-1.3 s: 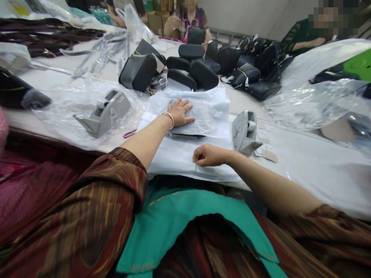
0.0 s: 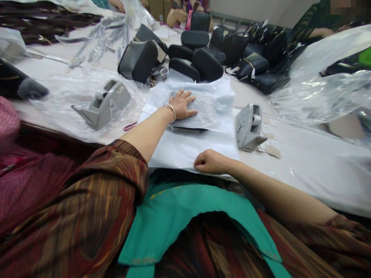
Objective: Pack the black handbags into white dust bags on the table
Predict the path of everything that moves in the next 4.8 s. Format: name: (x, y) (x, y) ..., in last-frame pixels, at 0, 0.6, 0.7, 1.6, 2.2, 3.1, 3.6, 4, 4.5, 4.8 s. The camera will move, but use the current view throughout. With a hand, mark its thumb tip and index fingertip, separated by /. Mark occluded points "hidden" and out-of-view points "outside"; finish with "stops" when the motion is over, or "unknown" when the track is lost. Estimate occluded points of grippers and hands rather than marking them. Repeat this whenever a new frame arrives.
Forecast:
right hand: (200, 168)/(195, 172) (202, 167)/(195, 170) (202, 167)/(195, 170) (204, 169)/(200, 172) (205, 145)/(203, 147) (206, 168)/(203, 170) (204, 174)/(200, 170) (206, 170)/(206, 173) (210, 167)/(207, 171) (203, 171)/(200, 169)

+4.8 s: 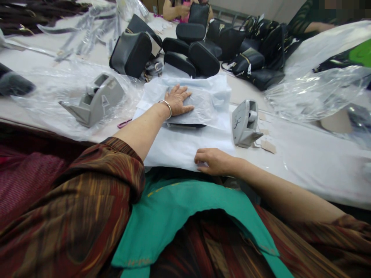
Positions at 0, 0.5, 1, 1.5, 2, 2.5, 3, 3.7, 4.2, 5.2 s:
right hand: (200, 168)/(197, 166) (198, 170)/(198, 170) (203, 163)/(201, 166) (199, 162)/(197, 164) (199, 165)/(197, 168) (199, 165)/(198, 167) (201, 166)/(198, 166) (196, 138)/(194, 138) (195, 152)/(192, 142) (195, 164)/(197, 166)

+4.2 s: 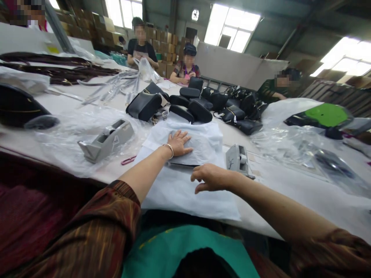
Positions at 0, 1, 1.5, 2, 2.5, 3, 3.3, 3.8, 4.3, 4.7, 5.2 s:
white translucent wrapping sheet: (188, 160) (188, 162) (188, 162) (187, 158) (189, 154) (186, 151) (183, 149) (178, 148) (174, 148) (177, 148) (186, 149)
left hand: (193, 150)/(191, 137) (193, 150)/(191, 137) (193, 150)/(191, 137) (193, 150)/(191, 137) (192, 149)/(191, 137) (184, 143)/(186, 139) (183, 158)/(184, 137) (148, 130)/(153, 130) (146, 138)/(149, 137) (150, 136)/(146, 133) (189, 154)/(193, 146)
right hand: (196, 195)/(193, 183) (195, 208)/(197, 210) (201, 200)/(198, 205) (195, 172)/(195, 172) (193, 157)/(191, 158) (191, 144)/(191, 145) (190, 144)/(192, 144) (193, 143)/(192, 143) (193, 142)/(191, 142) stops

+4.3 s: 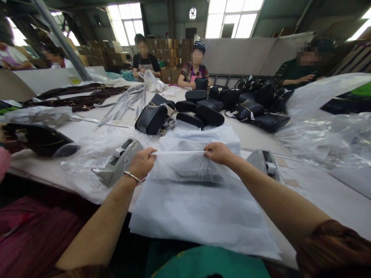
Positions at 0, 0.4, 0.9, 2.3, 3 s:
white translucent wrapping sheet: (185, 163) (189, 161) (198, 163) (210, 165) (201, 163)
left hand: (155, 156)/(159, 153) (159, 150)/(155, 147) (202, 169)/(206, 158) (199, 172)/(196, 143) (184, 193)/(184, 194)
right hand: (206, 154)/(204, 153) (206, 150)/(204, 151) (206, 150)/(206, 152) (242, 174)/(242, 174) (197, 184)/(187, 174)

